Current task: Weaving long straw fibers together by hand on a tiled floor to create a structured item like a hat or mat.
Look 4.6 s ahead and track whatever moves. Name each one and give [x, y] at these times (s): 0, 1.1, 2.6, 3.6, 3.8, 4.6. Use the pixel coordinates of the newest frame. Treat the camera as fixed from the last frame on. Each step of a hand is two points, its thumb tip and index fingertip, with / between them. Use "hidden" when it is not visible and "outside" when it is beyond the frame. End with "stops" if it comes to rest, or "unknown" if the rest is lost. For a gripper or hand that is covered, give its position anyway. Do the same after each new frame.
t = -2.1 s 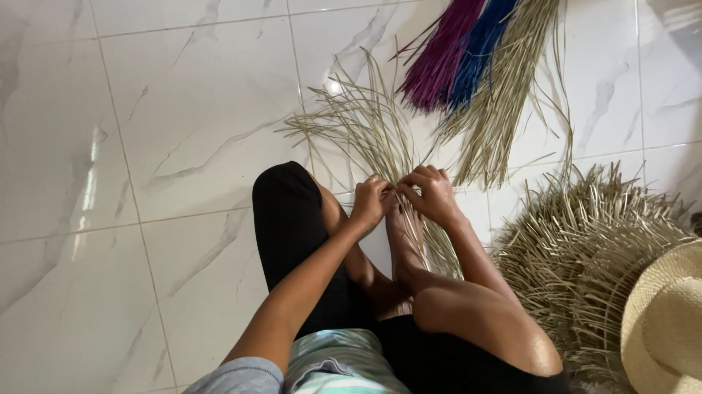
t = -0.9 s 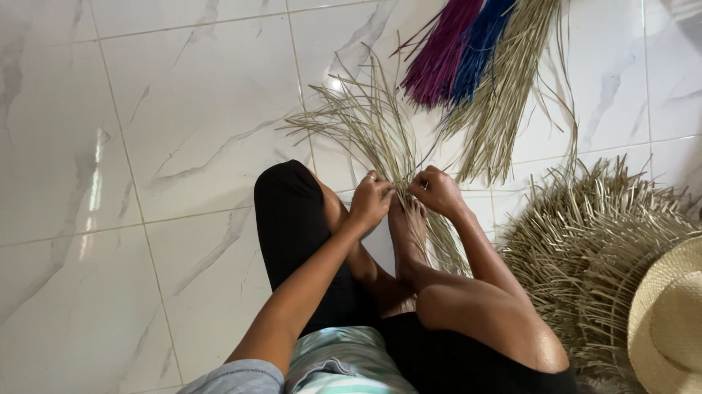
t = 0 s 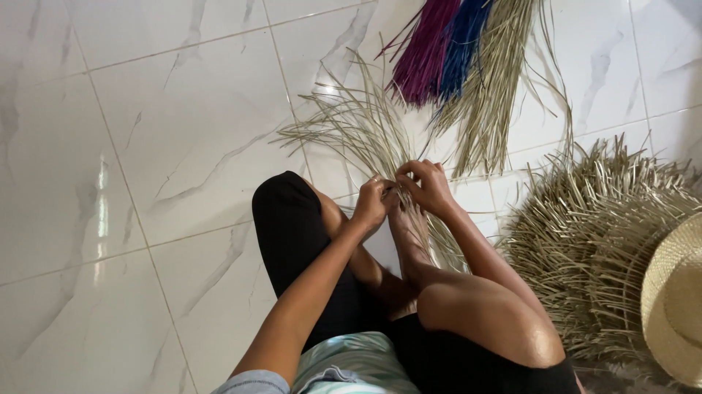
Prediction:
right hand: [399, 181]/[400, 177] [399, 205]/[399, 204] [398, 217]/[399, 213] [396, 193]/[397, 193] [392, 192]/[396, 188] [404, 214]/[405, 216]

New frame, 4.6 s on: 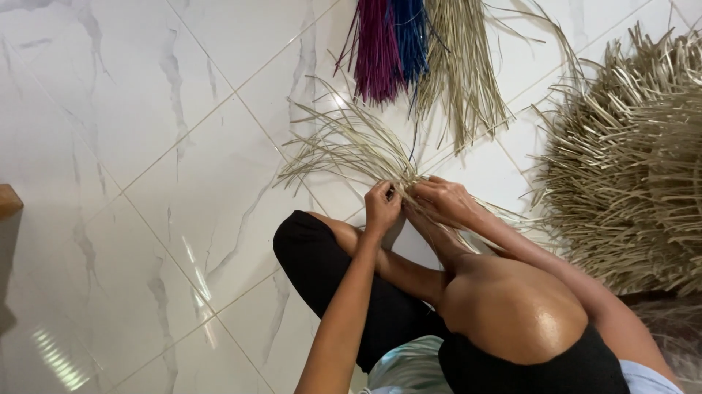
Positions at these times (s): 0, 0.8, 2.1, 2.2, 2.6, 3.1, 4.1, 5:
left hand: [402, 188]/[402, 188] [402, 191]/[405, 186] [407, 188]/[407, 184] [405, 189]/[407, 185] [412, 187]/[409, 184] [410, 186]/[409, 184] [414, 184]/[407, 183] [350, 138]/[346, 148]
right hand: [419, 198]/[420, 200] [409, 186]/[407, 183] [412, 187]/[411, 184] [408, 181]/[407, 180] [413, 184]/[413, 181] [423, 197]/[426, 194] [428, 191]/[430, 193] [481, 230]/[478, 240]

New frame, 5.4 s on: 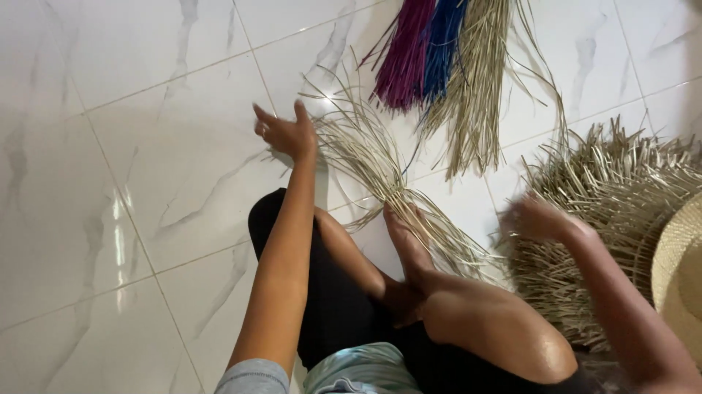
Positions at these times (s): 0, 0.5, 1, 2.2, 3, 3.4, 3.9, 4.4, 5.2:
single tan straw strand: hidden [446, 154] [415, 192] [372, 120] [399, 159] [391, 175] [419, 172] [395, 185] hidden
left hand: [300, 104]/[258, 106] [412, 140]/[404, 115] [407, 204]/[409, 198] [208, 150]/[204, 142] [332, 162]/[338, 154] [363, 162]/[359, 144] [391, 184]/[389, 182] [388, 193]/[383, 193] [389, 190]/[391, 187]
right hand: [527, 218]/[536, 218] [447, 154]/[448, 154] [419, 202]/[422, 206] [529, 121]/[531, 118] [523, 130]/[515, 137] [423, 164]/[421, 164] [454, 162]/[457, 168] [397, 184]/[403, 183] [401, 187]/[404, 186]

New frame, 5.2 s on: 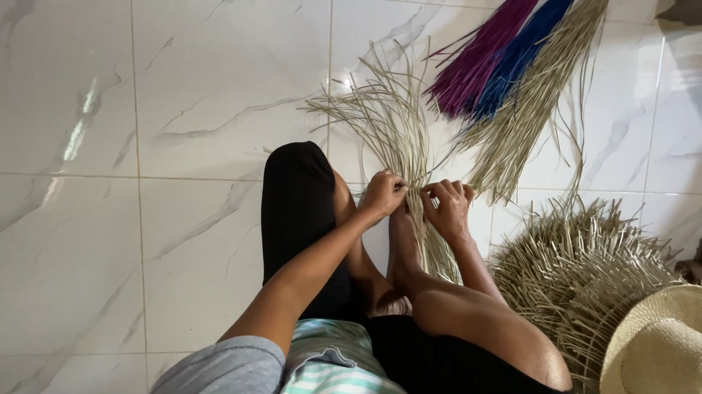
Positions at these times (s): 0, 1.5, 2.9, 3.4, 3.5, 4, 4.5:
right hand: [422, 191]/[425, 191] [405, 194]/[407, 192] [414, 194]/[416, 192] [414, 191]/[420, 187] [414, 191]/[418, 189] [418, 191]/[420, 189] [416, 198]/[418, 198]

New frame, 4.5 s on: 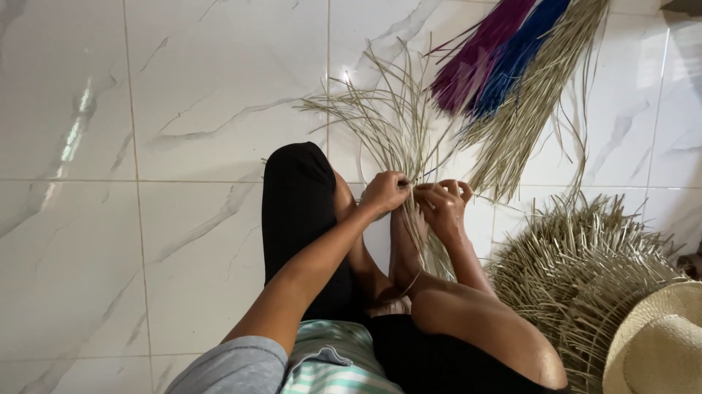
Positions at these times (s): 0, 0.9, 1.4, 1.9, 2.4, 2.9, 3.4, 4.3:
partly woven straw piece: [411, 185] [411, 187] [408, 190] [407, 189] [434, 200] stops
single tan straw strand: hidden hidden hidden hidden [485, 161] [483, 177] [459, 188] [464, 123]
left hand: [408, 188]/[409, 186] [413, 189]/[409, 188] [424, 164]/[410, 166] [331, 79]/[322, 87] [358, 90]/[348, 86] [476, 182]/[476, 182] [451, 183]/[457, 190] [321, 95]/[329, 78]
right hand: [415, 196]/[417, 195] [414, 203]/[416, 200] [414, 225]/[420, 224] [509, 252]/[498, 234] [484, 166]/[486, 169] [494, 166]/[491, 171] [469, 192]/[465, 189] [577, 161]/[576, 167]

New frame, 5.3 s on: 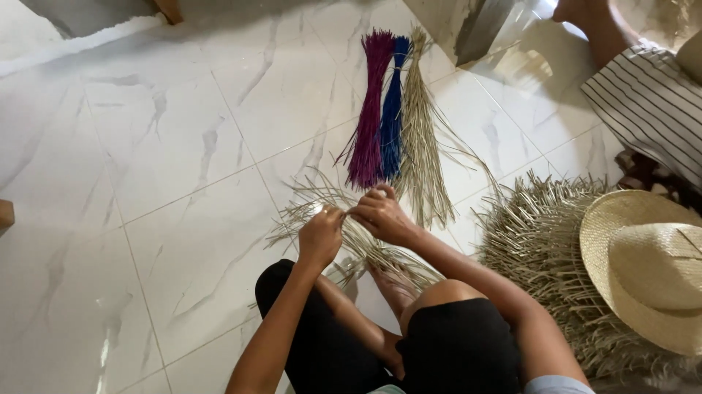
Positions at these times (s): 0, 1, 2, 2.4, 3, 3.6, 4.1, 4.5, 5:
partly woven straw piece: [367, 248] [367, 248] [367, 248] [367, 248] [367, 248] [361, 265] stops
single tan straw strand: [347, 213] [377, 222] [373, 195] [369, 222] [358, 239] [377, 255] [363, 262] hidden hidden
left hand: [342, 218]/[344, 218] [348, 234]/[348, 228] [360, 232]/[358, 228] [347, 245]/[349, 245] [360, 246]/[356, 243] [355, 270]/[353, 270] [355, 270]/[355, 268] [357, 269]/[357, 269] [363, 270]/[364, 268]
right hand: [351, 215]/[353, 213] [404, 209]/[400, 203] [389, 205]/[388, 210] [397, 203]/[395, 208] [362, 237]/[360, 238] [396, 245]/[403, 248] [367, 262]/[370, 259] [369, 265]/[369, 262] [373, 267]/[374, 263]

